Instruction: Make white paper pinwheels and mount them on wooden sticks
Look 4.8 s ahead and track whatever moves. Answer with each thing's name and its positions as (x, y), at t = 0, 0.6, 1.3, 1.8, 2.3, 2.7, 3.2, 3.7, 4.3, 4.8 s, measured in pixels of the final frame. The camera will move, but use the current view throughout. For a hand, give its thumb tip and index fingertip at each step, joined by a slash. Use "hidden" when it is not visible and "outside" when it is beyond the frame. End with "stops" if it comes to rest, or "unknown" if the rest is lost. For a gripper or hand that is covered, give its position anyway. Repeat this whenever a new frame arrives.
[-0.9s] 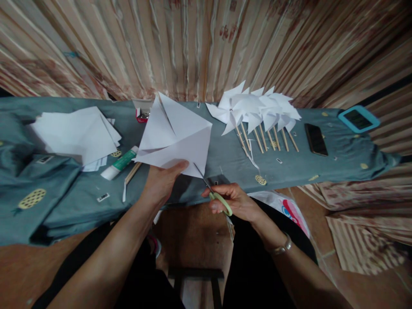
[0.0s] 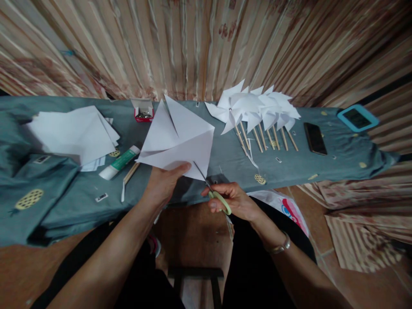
white paper square with diagonal slits: (179, 143) (185, 146) (189, 149) (188, 149) (192, 151) (193, 151) (193, 151) (185, 146) (196, 157) (205, 163)
green-handled scissors: (212, 191) (213, 190) (214, 191) (213, 190) (215, 190) (216, 189) (215, 189) (212, 191) (254, 158) (243, 161)
left hand: (192, 164)/(183, 152) (196, 167)/(189, 156) (200, 169)/(191, 156) (200, 170)/(191, 157) (203, 171)/(197, 161) (203, 172)/(198, 161) (204, 172)/(197, 163) (195, 167)/(188, 157) (197, 179)/(191, 165) (199, 174)/(200, 168)
right hand: (206, 206)/(201, 198) (207, 202)/(202, 197) (205, 204)/(203, 197) (205, 204)/(202, 196) (205, 201)/(201, 196) (205, 203)/(202, 198) (205, 202)/(202, 199) (207, 204)/(201, 199) (239, 164)/(241, 155) (229, 173)/(232, 163)

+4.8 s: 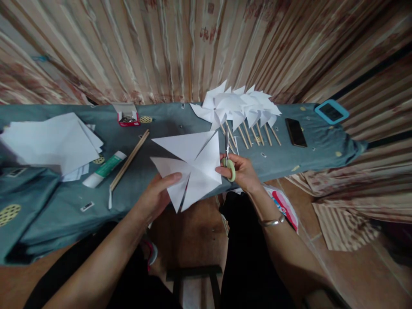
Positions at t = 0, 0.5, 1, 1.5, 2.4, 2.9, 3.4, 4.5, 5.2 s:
white paper square with diagonal slits: (191, 164) (187, 153) (169, 145) (164, 142) (168, 145) (167, 145) (166, 144) (172, 147) (176, 150)
green-handled scissors: (227, 159) (222, 158) (210, 174) (201, 191) (202, 190) stops
left hand: (183, 175)/(186, 169) (196, 173)/(190, 157) (178, 159)/(172, 152) (172, 157)/(165, 149) (176, 160)/(167, 150) (176, 160)/(164, 150) (175, 159)/(167, 154) (181, 161)/(171, 152) (184, 163)/(176, 161)
right hand: (214, 172)/(218, 161) (207, 166)/(212, 158) (203, 184)/(200, 180) (197, 200)/(194, 200) (196, 200)/(194, 200) stops

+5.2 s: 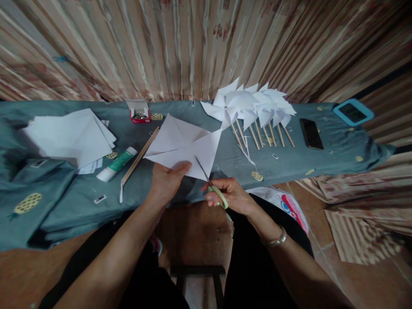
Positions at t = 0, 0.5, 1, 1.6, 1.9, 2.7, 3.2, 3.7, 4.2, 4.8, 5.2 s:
white paper square with diagonal slits: (186, 147) (189, 148) (189, 149) (189, 148) (189, 148) (190, 149) (190, 149) (188, 151) (175, 147) (184, 158) (184, 161)
green-handled scissors: (212, 186) (214, 186) (213, 186) (213, 185) (214, 185) (214, 186) (214, 185) (216, 183) (216, 192) (233, 156) (230, 146)
left hand: (193, 161)/(186, 158) (195, 165)/(188, 158) (195, 165)/(188, 155) (195, 165)/(188, 154) (197, 166)/(190, 155) (197, 166)/(188, 155) (198, 167)/(189, 154) (196, 166)/(190, 163) (185, 161)/(176, 153) (191, 171)/(182, 161) (183, 172)/(177, 156)
right hand: (203, 200)/(204, 195) (203, 200)/(203, 193) (203, 200)/(204, 193) (203, 199)/(205, 194) (204, 199)/(204, 193) (203, 199)/(205, 194) (203, 198)/(205, 195) (202, 197)/(204, 195) (207, 208)/(210, 203) (232, 165)/(239, 154) (231, 155)/(237, 149)

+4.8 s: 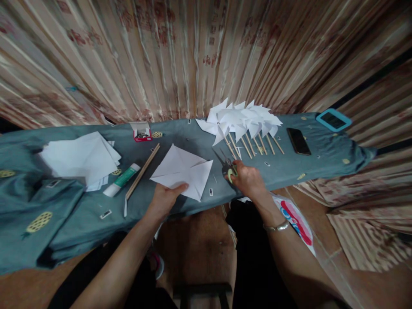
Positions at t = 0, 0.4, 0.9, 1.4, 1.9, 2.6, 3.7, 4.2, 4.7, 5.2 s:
green-handled scissors: (227, 167) (224, 158) (226, 161) stops
white glue stick cap: (110, 191) (110, 191) (110, 191) (110, 191) (110, 191) (110, 191) (110, 191) (110, 191) (110, 191) (127, 185)
left hand: (190, 183)/(182, 174) (184, 184)/(178, 170) (184, 190)/(190, 181) (188, 193)/(190, 182) (188, 193)/(190, 181) (181, 191)/(183, 180) (199, 196)/(202, 200) (208, 193)/(204, 204) (187, 174)/(187, 182) (124, 181)/(122, 177)
right hand: (229, 175)/(234, 164) (227, 165)/(232, 160) (229, 165)/(231, 161) (227, 165)/(233, 159) (228, 165)/(233, 158) (227, 163)/(228, 161) (184, 158)/(182, 151) (184, 152)/(182, 144) (183, 153)/(181, 147) (186, 153)/(184, 148)

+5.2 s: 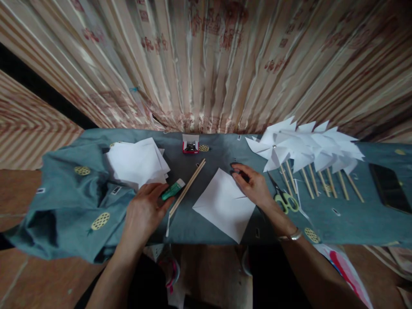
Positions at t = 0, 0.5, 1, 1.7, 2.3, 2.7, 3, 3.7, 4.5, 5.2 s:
green and white glue stick: (171, 191) (205, 186) (230, 183) (251, 185) (252, 187) (249, 189) (247, 190) (244, 191) (240, 192) (237, 195)
white glue stick cap: (176, 205) (198, 205) (214, 191) (174, 189) stops
left hand: (171, 195)/(169, 188) (206, 190)/(207, 187) (226, 195)/(220, 183) (182, 189)/(180, 179) (219, 211)/(225, 201) (232, 227)/(236, 211) stops
right hand: (235, 174)/(231, 167) (223, 182)/(218, 176) (242, 179)/(232, 176) (259, 175)/(247, 181) (255, 179)/(247, 184) (243, 192)/(242, 188) (240, 195)/(240, 189) (236, 198)/(237, 191) (233, 199)/(234, 193) (230, 202)/(231, 194)

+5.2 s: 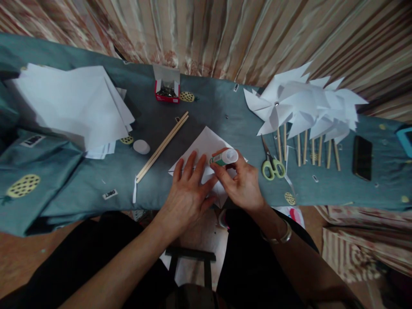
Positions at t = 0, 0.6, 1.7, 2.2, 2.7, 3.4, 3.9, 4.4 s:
green and white glue stick: (223, 159) (222, 162) (228, 164) (229, 162) (236, 155) (230, 153) (216, 160) (209, 165)
white glue stick cap: (142, 147) (142, 147) (142, 147) (142, 147) (142, 147) (142, 148) (165, 152) (177, 161)
left hand: (212, 196)/(218, 176) (213, 196)/(217, 177) (212, 197)/(218, 176) (211, 197)/(218, 176) (211, 197)/(218, 177) (145, 155)/(154, 143) (166, 157)/(163, 144) (180, 166)/(174, 150)
right hand: (213, 166)/(215, 157) (212, 170)/(215, 160) (220, 172)/(221, 163) (220, 170)/(220, 159) (224, 161)/(228, 146) (240, 148)/(228, 150) (226, 165)/(221, 154) (219, 171)/(216, 158)

